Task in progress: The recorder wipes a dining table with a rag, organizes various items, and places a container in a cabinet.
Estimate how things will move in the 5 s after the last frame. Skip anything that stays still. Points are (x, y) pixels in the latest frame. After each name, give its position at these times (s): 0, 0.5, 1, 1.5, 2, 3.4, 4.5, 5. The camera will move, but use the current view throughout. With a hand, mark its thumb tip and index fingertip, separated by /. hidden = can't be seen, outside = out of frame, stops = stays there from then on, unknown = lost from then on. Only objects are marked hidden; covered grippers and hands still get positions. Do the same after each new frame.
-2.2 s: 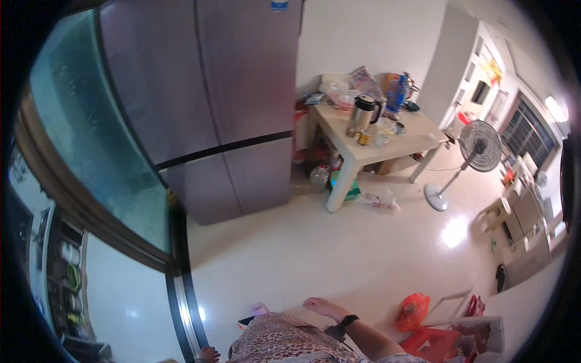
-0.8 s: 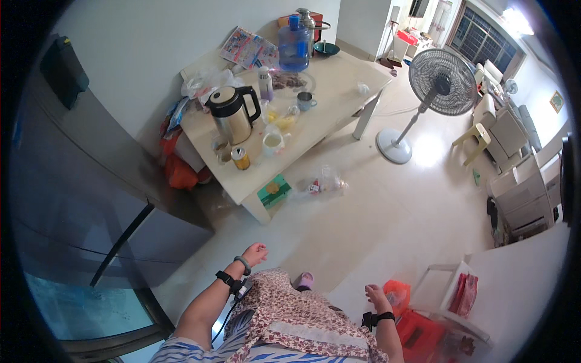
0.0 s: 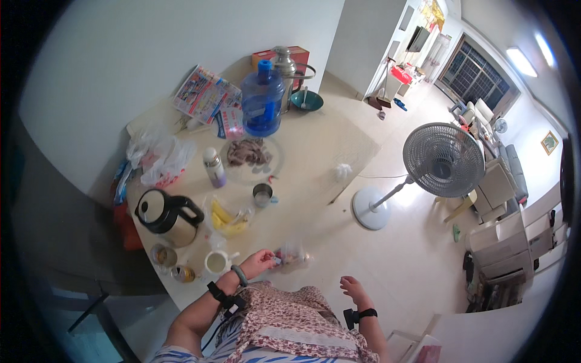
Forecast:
crumpled thin white plastic: (342, 172) (342, 172) (325, 184) (305, 208) (306, 199) stops
brown rag: (248, 152) (248, 152) (248, 152) (248, 152) (243, 152) (275, 170) (343, 136) (319, 172)
small metal cup with blue handle: (263, 194) (263, 194) (263, 194) (263, 194) (263, 194) (263, 194) (262, 193) (286, 152)
left hand: (274, 261)/(274, 256) (293, 218)/(291, 215) (325, 202)/(311, 195) (303, 210)/(296, 212) (310, 210)/(299, 206) (295, 210)/(294, 209) (269, 211)/(272, 215) (284, 177)/(287, 182)
right hand: (341, 280)/(341, 279) (344, 186)/(346, 179) (330, 188)/(325, 189) (318, 180)/(311, 176) (245, 164)/(235, 151) (284, 181)/(273, 176) (346, 141)/(346, 133) (322, 184)/(316, 178)

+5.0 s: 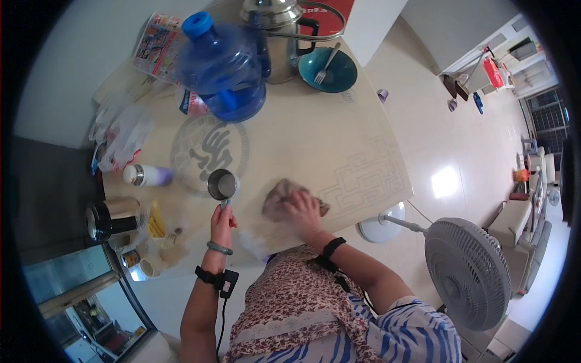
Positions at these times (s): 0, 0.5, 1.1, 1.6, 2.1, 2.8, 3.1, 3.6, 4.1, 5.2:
crumpled thin white plastic: (252, 245) hidden hidden (259, 246) (227, 259) (225, 265) (227, 261) (221, 272) (237, 246) (225, 277)
brown rag: (290, 201) (396, 176) (396, 175) (397, 175) (290, 213) (316, 194) (340, 172) (251, 246) (381, 172) (231, 235)
small metal cup with blue handle: (222, 185) (293, 142) (306, 118) stops
left hand: (226, 205)/(230, 213) (287, 163)/(287, 170) (293, 147)/(287, 144) (265, 253)/(252, 234) (231, 262)/(227, 256) (224, 267)/(218, 262) (228, 266)/(222, 262) (223, 274)/(218, 270) (238, 248)/(231, 242) (225, 281)/(218, 279)
right hand: (292, 215)/(287, 204) (392, 184)/(402, 172) (391, 183)/(402, 171) (393, 178)/(404, 170) (283, 227)/(292, 211) (325, 202)/(322, 191) (333, 177)/(343, 165) (257, 255)/(248, 248) (371, 180)/(384, 169) (240, 248)/(228, 241)

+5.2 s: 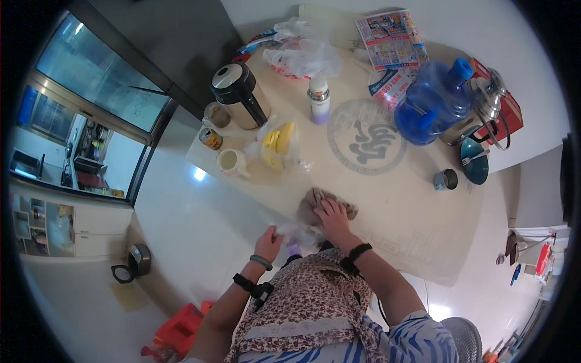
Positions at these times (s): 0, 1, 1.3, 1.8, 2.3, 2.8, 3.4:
crumpled thin white plastic: (289, 232) (283, 225) (276, 229) (261, 233) (278, 216) (279, 211) (285, 212)
brown rag: (324, 207) (319, 213) (323, 215) (323, 215) (323, 215) (327, 209) (348, 152)
bananas in a clear bag: (278, 146) (278, 146) (280, 145) (316, 170) (414, 221) (406, 222) (406, 222)
left hand: (282, 236)/(276, 228) (282, 231)/(275, 226) (274, 236)/(268, 233) (260, 240)/(254, 237) (277, 210)/(272, 205) (277, 215)/(271, 212) (286, 214)/(279, 210)
right hand: (320, 222)/(318, 209) (315, 203)/(320, 181) (282, 163)/(300, 144) (329, 179)/(331, 172) (413, 239)/(426, 230) (322, 230)/(316, 209) (337, 161)/(343, 144)

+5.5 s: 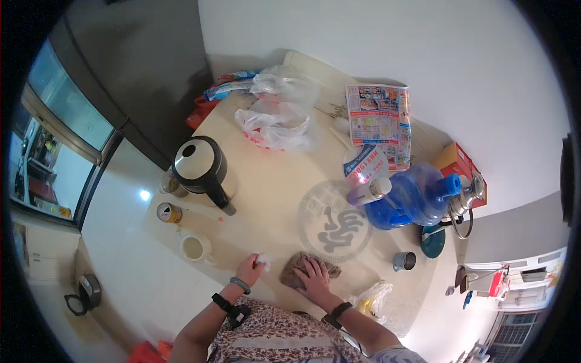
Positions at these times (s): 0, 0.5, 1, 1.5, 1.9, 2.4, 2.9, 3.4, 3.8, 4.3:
crumpled thin white plastic: (264, 262) (267, 260) (272, 254) (274, 256) (267, 257) (252, 270) (248, 282) (248, 277) (261, 273) (309, 252)
brown rag: (307, 270) (315, 196) (317, 173) (283, 185) (271, 175) (285, 261) (291, 193) (286, 276) (321, 250) (311, 287)
left hand: (264, 264)/(259, 258) (266, 263)/(261, 259) (269, 258)/(265, 253) (269, 259)/(265, 253) (264, 262)/(259, 255) (250, 276)/(244, 270) (244, 287)/(239, 281) (244, 280)/(241, 274) (264, 275)/(260, 268) (313, 247)/(311, 232)
right hand: (299, 286)/(300, 266) (307, 193)/(317, 178) (306, 175)/(312, 160) (271, 190)/(269, 174) (262, 182)/(261, 168) (281, 273)/(273, 261) (278, 202)/(283, 189) (282, 285)/(276, 274) (315, 255)/(319, 243) (311, 302)/(308, 290)

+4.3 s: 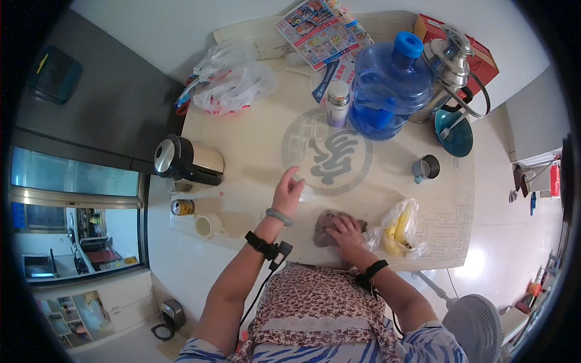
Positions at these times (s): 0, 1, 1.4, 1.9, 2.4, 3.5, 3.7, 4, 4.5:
crumpled thin white plastic: (304, 191) (301, 177) (289, 217) (252, 250) (244, 228) (263, 226) (285, 227) (327, 214) (353, 194)
brown rag: (336, 229) (356, 216) (350, 215) (272, 211) (299, 245) (385, 226) (382, 223) (383, 222) (374, 232)
cream mug: (208, 226) (208, 226) (208, 226) (208, 226) (210, 223) (234, 217) (256, 216) (308, 198) (347, 176)
left hand: (305, 184)/(300, 170) (305, 190)/(293, 172) (284, 219)/(284, 216) (244, 248)/(244, 244) (237, 232)/(228, 230) (256, 228)/(260, 223) (280, 227)/(283, 223) (322, 212)/(322, 210) (344, 192)/(341, 186)
right hand: (336, 246)/(328, 232) (350, 223)/(357, 204) (348, 221)/(353, 202) (279, 216)/(275, 199) (307, 259)/(296, 253) (388, 229)/(393, 210) (387, 227)/(391, 206) (387, 225)/(391, 208) (378, 236)/(374, 219)

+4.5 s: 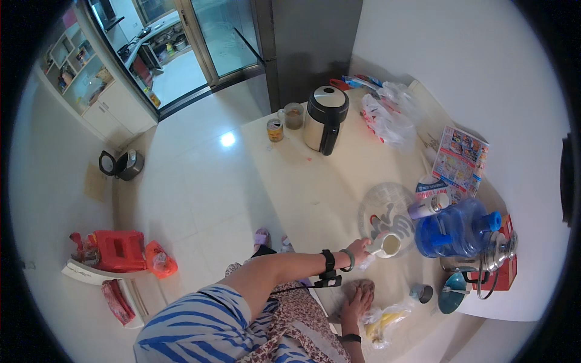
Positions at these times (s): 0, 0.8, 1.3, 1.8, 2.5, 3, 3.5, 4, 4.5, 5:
crumpled thin white plastic: (368, 260) (248, 220) (239, 209) (257, 188) (271, 182) (280, 185) (287, 181) (296, 180) (306, 186) (296, 181)
brown rag: (357, 294) (323, 237) (322, 228) (320, 225) (317, 188) (317, 188) (317, 188) (325, 195) (338, 179) (357, 120)
gold and black kettle: (325, 119) (325, 119) (325, 119) (325, 119) (334, 124) (382, 153) (410, 162) stops
left hand: (365, 252)/(367, 247) (242, 217)/(248, 215) (235, 205)/(240, 201) (255, 182)/(262, 180) (267, 176)/(274, 175) (277, 177)/(284, 177) (284, 175)/(291, 175) (298, 172)/(301, 173) (307, 179)/(310, 180) (293, 173)/(298, 174)
right hand: (347, 300)/(359, 288) (326, 243)/(342, 234) (323, 233)/(342, 227) (319, 225)/(339, 225) (344, 151)/(350, 149) (398, 178)/(406, 177) (413, 182)/(422, 186) (313, 232)/(337, 230) (326, 217)/(340, 204) (344, 142)/(357, 133)

